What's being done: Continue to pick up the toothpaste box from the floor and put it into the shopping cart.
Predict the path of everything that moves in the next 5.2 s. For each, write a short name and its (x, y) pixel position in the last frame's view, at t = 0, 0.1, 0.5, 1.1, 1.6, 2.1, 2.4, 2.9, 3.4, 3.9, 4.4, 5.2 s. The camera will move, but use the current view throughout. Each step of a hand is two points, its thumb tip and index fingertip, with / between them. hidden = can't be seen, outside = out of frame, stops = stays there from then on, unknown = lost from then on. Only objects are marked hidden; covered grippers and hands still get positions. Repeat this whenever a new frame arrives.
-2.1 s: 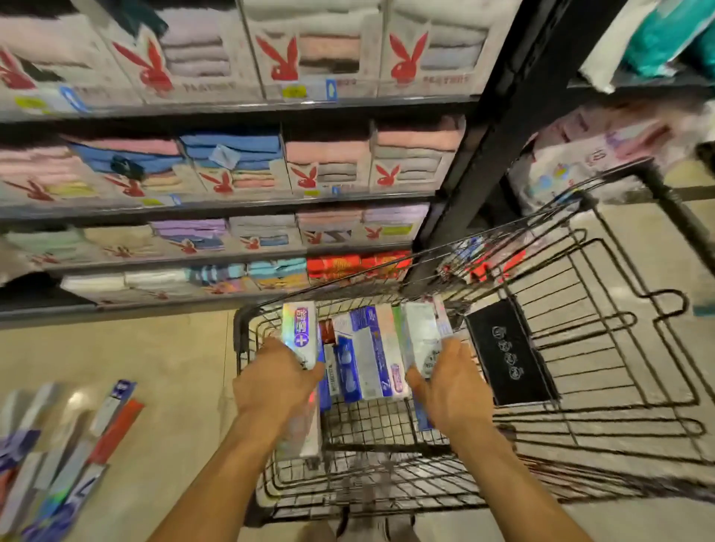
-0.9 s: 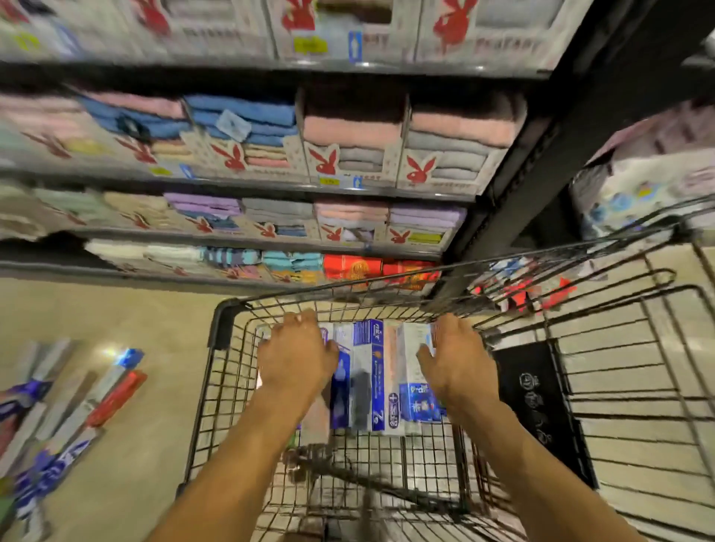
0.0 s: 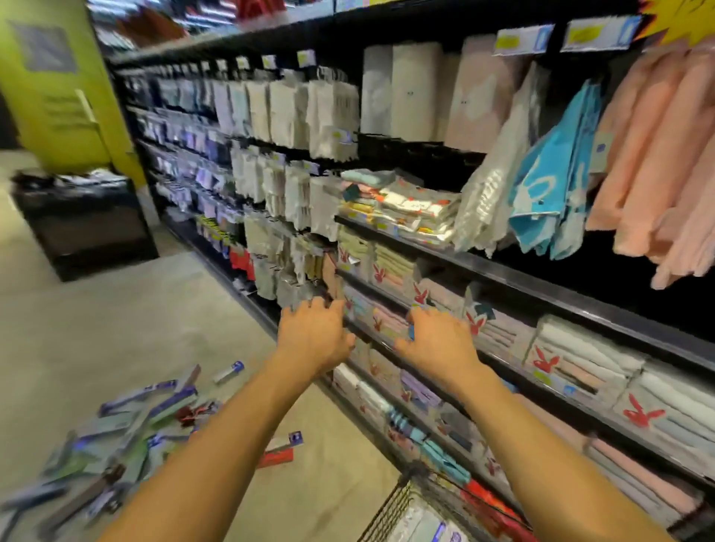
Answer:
white and blue Crest 7 toothpaste box: (223, 475) (223, 475) (223, 475) (223, 475) (223, 475) (223, 475) (221, 476) (223, 423) (213, 312) (247, 254) (283, 314) (343, 441)
red toothpaste box: (274, 457) (274, 457) (274, 457) (274, 457) (274, 457) (274, 457) (270, 459) (262, 416) (248, 314) (283, 258) (308, 361) outside
left hand: (354, 333)/(336, 307) (303, 329)/(283, 308) (162, 349)/(148, 333) (204, 348)/(199, 337) (223, 419)/(223, 410) (222, 480)/(226, 467) (222, 478)/(224, 469) (225, 425)/(219, 418) (224, 309)/(211, 306) (260, 252)/(254, 244) (301, 320)/(305, 304) (375, 453)/(370, 415)
right hand: (396, 338)/(412, 325) (351, 334)/(369, 323) (229, 344)/(251, 327) (245, 350)/(257, 339) (263, 412)/(268, 401) (269, 460)/(270, 452) (270, 454)/(271, 452) (259, 420)/(268, 413) (244, 314)/(257, 311) (282, 256)/(297, 258) (312, 351)/(321, 368) (407, 532)/outside

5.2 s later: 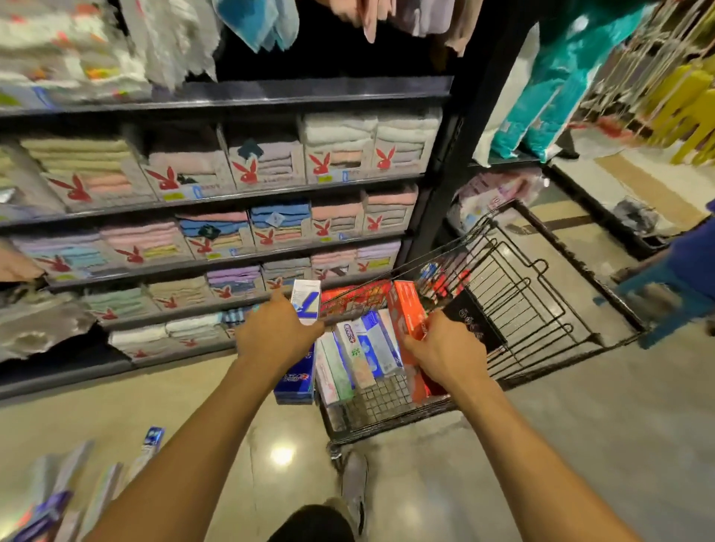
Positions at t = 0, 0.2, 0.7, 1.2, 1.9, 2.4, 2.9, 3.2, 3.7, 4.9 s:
white and blue Crest 7 toothpaste box: (299, 341) (320, 326) (331, 348) (325, 359) stops
red toothpaste box: (417, 340) (413, 327) (381, 333) (374, 341) stops
left hand: (328, 318)/(286, 304) (336, 309)/(304, 306) (339, 339)/(322, 341) (333, 351)/(314, 346) (341, 271)/(311, 262) (125, 432)/(14, 454) unknown
right hand: (398, 328)/(427, 332) (404, 315)/(425, 317) (374, 328)/(386, 325) (369, 334)/(381, 330) (392, 241)/(392, 223) (153, 340)/(151, 288) outside outside outside (116, 531)/(101, 528)

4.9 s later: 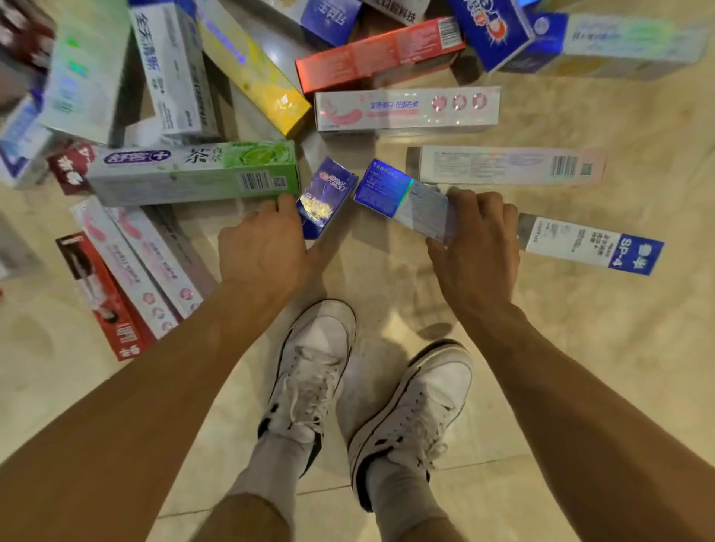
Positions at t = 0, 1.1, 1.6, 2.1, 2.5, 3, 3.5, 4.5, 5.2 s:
blue and white Crest 7 toothpaste box: (299, 229) hidden hidden hidden hidden hidden hidden outside outside
silver toothpaste box with blue end: (430, 211) hidden hidden hidden hidden hidden hidden outside outside

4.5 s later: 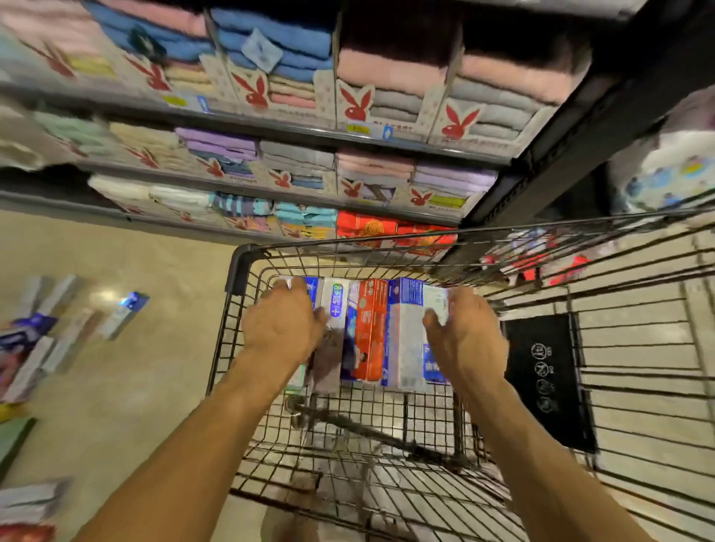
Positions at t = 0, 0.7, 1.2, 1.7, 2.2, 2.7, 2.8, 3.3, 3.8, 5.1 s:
red and black toothpaste box: hidden hidden (3, 540) (3, 540) (3, 540) (3, 540) (3, 540) (9, 541) outside hidden
white and pink toothpaste box: hidden hidden (23, 488) (23, 488) (23, 488) (23, 488) (23, 488) (16, 490) outside hidden

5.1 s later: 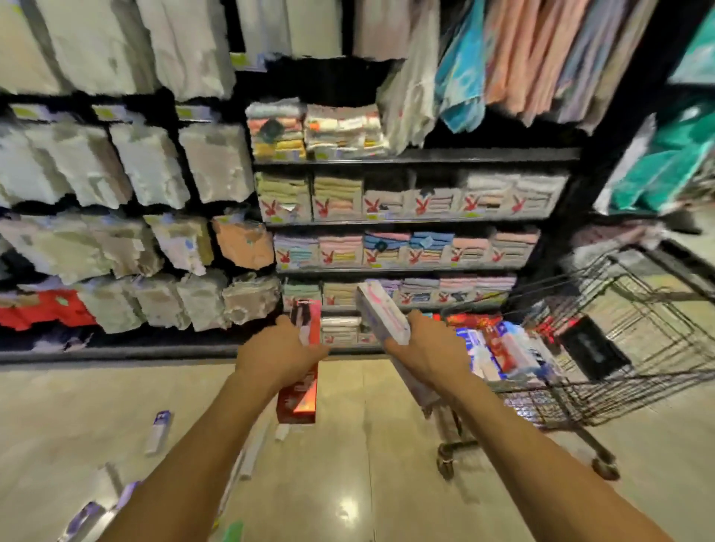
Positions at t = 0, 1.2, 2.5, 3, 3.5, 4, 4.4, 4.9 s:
red and black toothpaste box: (301, 361) (517, 296) (489, 349) stops
white and pink toothpaste box: (399, 344) (602, 306) (552, 350) stops
left hand: (328, 344)/(287, 324) (543, 278)/(508, 272) (503, 328)/(489, 325) (543, 268)/(523, 264) (464, 270)/(440, 265) (342, 338)/(316, 332) (273, 335)/(258, 332) (261, 420)/(248, 414)
right hand: (382, 334)/(405, 333) (602, 280)/(619, 290) (557, 327)/(557, 323) (569, 247)/(564, 243) (486, 224)/(477, 216) (371, 277)/(373, 269) (307, 304)/(306, 295) (293, 396)/(286, 385)

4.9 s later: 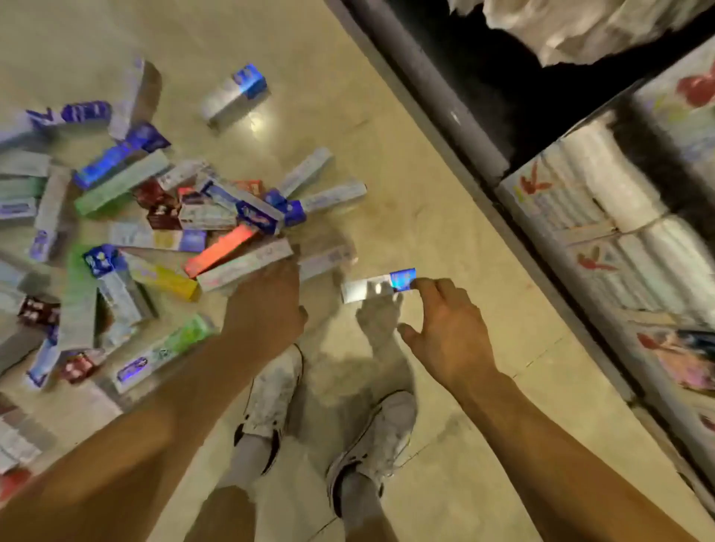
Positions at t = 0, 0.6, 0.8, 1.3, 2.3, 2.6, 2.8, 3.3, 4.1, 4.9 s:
grey toothpaste box with peach end: (316, 265) (316, 266) (319, 263) (314, 196) hidden hidden hidden hidden outside outside
white and blue SP-4 toothpaste box: (379, 286) (376, 290) (383, 291) (471, 226) hidden hidden hidden hidden outside outside
left hand: (303, 304)/(297, 259) (308, 278)/(300, 258) (313, 275)/(304, 261) (336, 210)/(296, 192) unknown
right hand: (401, 331)/(415, 289) (383, 297)/(379, 278) (379, 300)/(389, 285) (460, 222)/(507, 228) unknown

